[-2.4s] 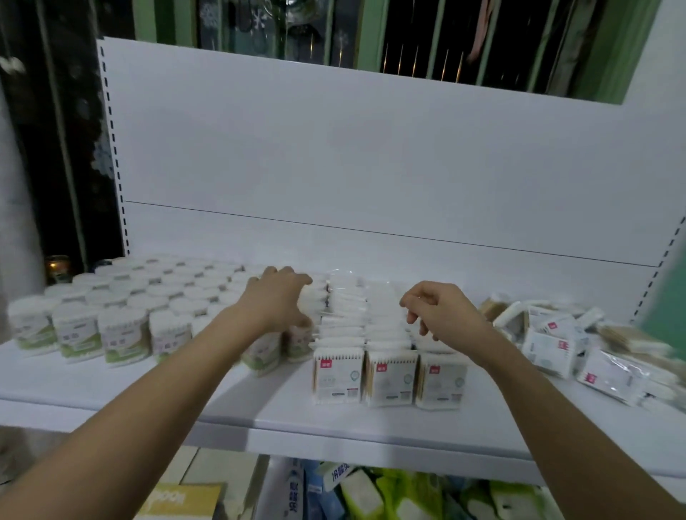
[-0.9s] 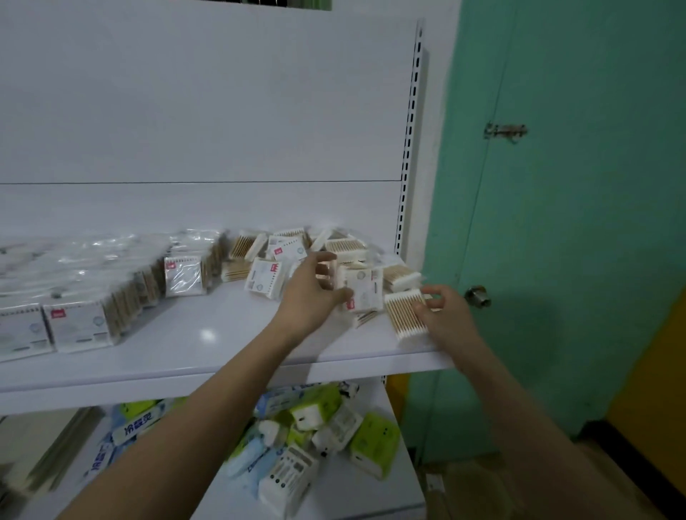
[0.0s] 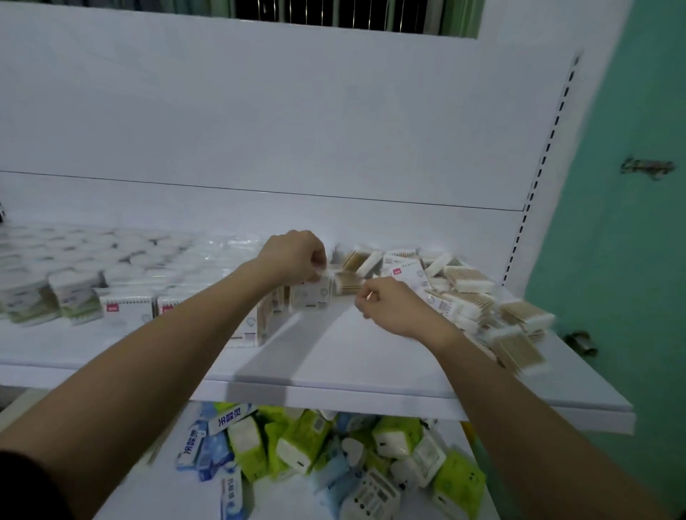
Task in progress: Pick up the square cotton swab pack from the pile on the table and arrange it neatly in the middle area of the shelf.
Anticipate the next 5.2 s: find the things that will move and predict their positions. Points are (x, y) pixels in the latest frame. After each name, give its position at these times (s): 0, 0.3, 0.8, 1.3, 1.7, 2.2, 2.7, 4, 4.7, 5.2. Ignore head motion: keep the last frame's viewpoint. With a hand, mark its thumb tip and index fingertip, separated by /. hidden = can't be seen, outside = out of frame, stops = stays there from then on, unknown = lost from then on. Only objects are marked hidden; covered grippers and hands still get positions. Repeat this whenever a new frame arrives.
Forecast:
square cotton swab pack: (387, 291) (387, 291) (387, 291) (393, 294) (388, 291) (371, 270) (399, 289) (316, 298) (321, 295) (325, 293)
left hand: (317, 275)/(322, 264) (303, 273)/(310, 273) (310, 277)/(325, 259) (396, 294)/(378, 262) (413, 301)/(393, 271) (378, 268)/(358, 259) (383, 278)/(388, 286) (296, 301)/(319, 267) (335, 294)/(343, 258) (451, 318)/(413, 273)
right hand: (358, 298)/(357, 307) (341, 304)/(341, 311) (346, 299)/(345, 310) (422, 280)/(426, 296) (425, 284)/(428, 299) (389, 301)/(395, 282) (397, 298)/(405, 300) (388, 320)/(384, 327) (387, 323)/(382, 328) (500, 300)/(499, 311)

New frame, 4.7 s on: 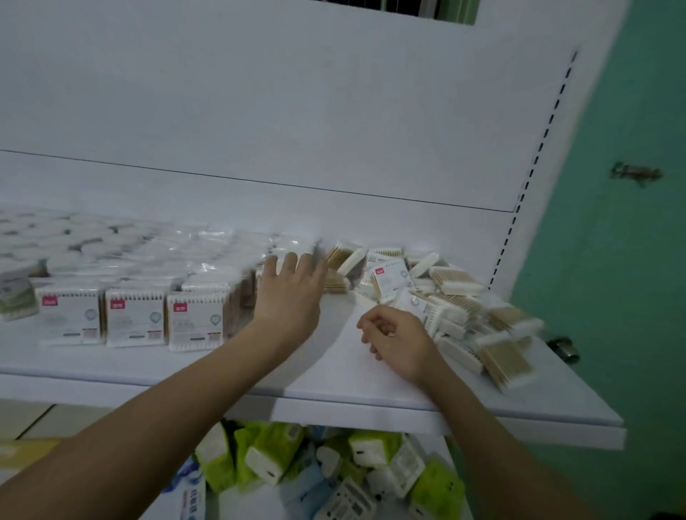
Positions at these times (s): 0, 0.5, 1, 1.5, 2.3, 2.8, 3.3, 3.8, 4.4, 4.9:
square cotton swab pack: (420, 312) (423, 315) (427, 320) (378, 312) (279, 307) (277, 307) (279, 301) (269, 302) stops
square cotton swab pack: (504, 360) (504, 360) (504, 360) (504, 360) (504, 360) (504, 360) (504, 360) (504, 360) (493, 351) (467, 332)
left hand: (311, 293)/(321, 253) (435, 322)/(397, 272) (432, 319)/(414, 293) (375, 300)/(369, 285) (279, 296)/(288, 276) (268, 281)/(287, 275) (267, 276)/(288, 260) (448, 343)/(451, 333) (498, 354)/(479, 326) (476, 341)/(464, 324)
right hand: (366, 325)/(360, 330) (488, 303)/(486, 315) (493, 309)/(489, 318) (421, 301)/(415, 299) (338, 329)/(333, 325) (333, 330)/(328, 318) (342, 325)/(337, 312) (521, 298)/(516, 288) (557, 369)/(528, 353) (557, 362)/(532, 354)

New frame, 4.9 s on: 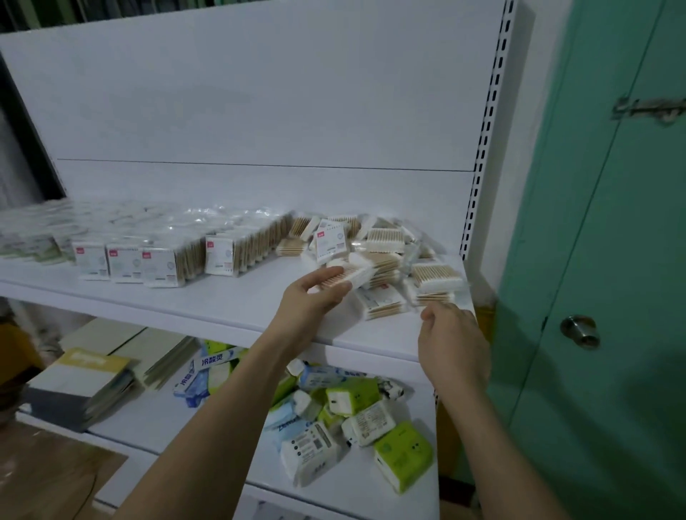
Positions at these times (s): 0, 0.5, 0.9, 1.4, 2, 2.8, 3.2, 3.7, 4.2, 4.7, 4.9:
square cotton swab pack: (348, 279) (338, 265) (229, 229) (229, 262) (203, 249) (214, 259) stops
square cotton swab pack: (377, 261) (377, 261) (377, 261) (377, 261) (377, 261) (383, 263) (353, 254) (297, 268) (209, 268) (197, 252) (244, 257)
left hand: (347, 284)/(346, 271) (323, 264)/(326, 266) (204, 233)/(210, 213) (215, 241)/(217, 233) (242, 233)/(248, 215) (393, 270)/(376, 255) (330, 244)/(350, 253) (298, 283)/(289, 273) (202, 253)/(203, 246) (185, 231)/(198, 228) (222, 270)/(232, 269)
right hand: (441, 312)/(428, 305) (428, 299)/(424, 289) (276, 274)/(273, 261) (282, 279)/(274, 281) (280, 263)/(269, 261) (405, 293)/(404, 306) (405, 289)/(405, 302) (410, 293)/(403, 300) (371, 264)/(364, 270) (270, 275)/(267, 287) (271, 243)/(256, 263)

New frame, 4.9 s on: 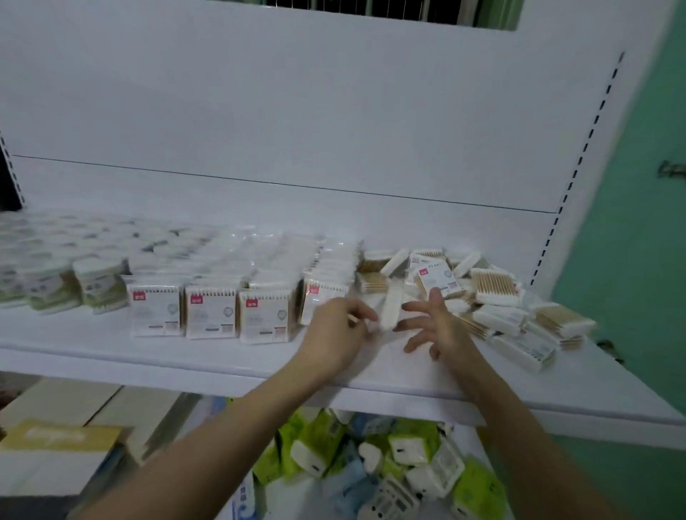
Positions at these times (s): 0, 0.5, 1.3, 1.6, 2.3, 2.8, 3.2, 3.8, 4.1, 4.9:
square cotton swab pack: (391, 306) (400, 307) (321, 308) (331, 305) (320, 305) stops
square cotton swab pack: hidden hidden (382, 260) (382, 260) (389, 249) (393, 242) (410, 226) (415, 232) (411, 230) (384, 252)
left hand: (359, 320)/(376, 320) (412, 333)/(400, 276) (331, 333)/(319, 290) (330, 335)/(331, 294) (385, 253)/(382, 222) (388, 243)/(385, 245) (414, 234)/(408, 221) (408, 233)/(421, 214) (405, 230)/(412, 216) (371, 240)/(374, 239)
right hand: (425, 289)/(397, 311) (393, 315)/(397, 299) (367, 307)/(365, 325) (375, 311)/(370, 325) (407, 249)/(396, 246) (412, 237)/(409, 231) (413, 227)/(410, 230) (428, 230)/(422, 223) (434, 227)/(427, 221) (438, 227)/(435, 220)

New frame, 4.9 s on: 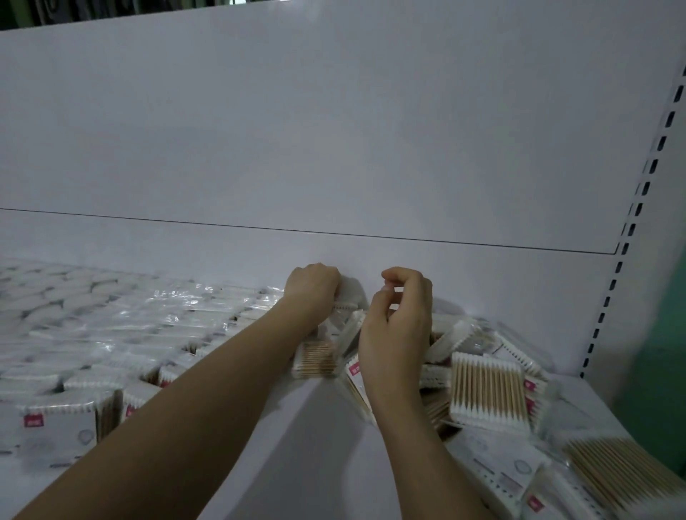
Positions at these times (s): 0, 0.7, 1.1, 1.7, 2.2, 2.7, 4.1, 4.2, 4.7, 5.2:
square cotton swab pack: (341, 311) (324, 323) (324, 323) (324, 323) hidden hidden hidden hidden hidden hidden
square cotton swab pack: (315, 359) (340, 353) (342, 355) (344, 357) (333, 342) (341, 312) (341, 305) (338, 309) (342, 279) (334, 270)
square cotton swab pack: hidden hidden (412, 339) (378, 325) (374, 323) hidden (380, 312) (371, 320) (352, 298) (396, 277)
left hand: (323, 294)/(329, 292) (329, 346)/(335, 342) (344, 358)/(344, 350) (345, 370)/(345, 348) (317, 328)/(320, 310) (334, 307)/(317, 297) (325, 295)/(339, 279) (325, 297)/(344, 284) (348, 310)/(332, 269) (321, 277)/(326, 278)
right hand: (387, 285)/(380, 275) (366, 302)/(360, 294) (348, 344)/(341, 338) (375, 338)/(366, 329) (371, 342)/(362, 342) (377, 304)/(376, 287) (415, 282)/(409, 280) (400, 287)/(394, 282) (361, 289)/(378, 261) (410, 272)/(425, 260)

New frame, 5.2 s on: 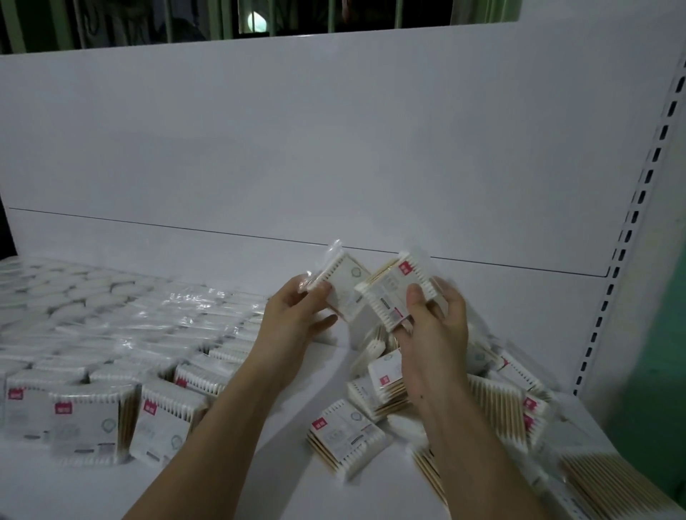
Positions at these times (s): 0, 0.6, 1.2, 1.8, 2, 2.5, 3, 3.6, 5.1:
square cotton swab pack: (341, 281) (353, 280) (343, 320) (337, 325) (334, 327) (327, 322) (327, 322) hidden hidden
square cotton swab pack: (398, 289) (358, 318) (334, 353) (325, 365) (325, 365) (336, 362) (347, 359) (333, 329) hidden
square cotton swab pack: (347, 439) (347, 439) (347, 439) (347, 439) (347, 439) (347, 439) (347, 439) (347, 439) (372, 352)
left hand: (328, 287)/(332, 287) (359, 312)/(349, 279) (336, 338)/(345, 313) (331, 319)/(348, 302) (332, 319)/(344, 310) (365, 339)/(351, 332) (358, 356)/(330, 340) (349, 341)/(328, 321) (375, 345)/(386, 297)
right hand: (411, 285)/(426, 275) (357, 300)/(374, 284) (420, 297)/(417, 284) (423, 298)/(418, 283) (422, 299)/(418, 284) (398, 288)/(392, 276) (407, 304)/(399, 297) (409, 312)/(402, 304) (389, 333)/(373, 331)

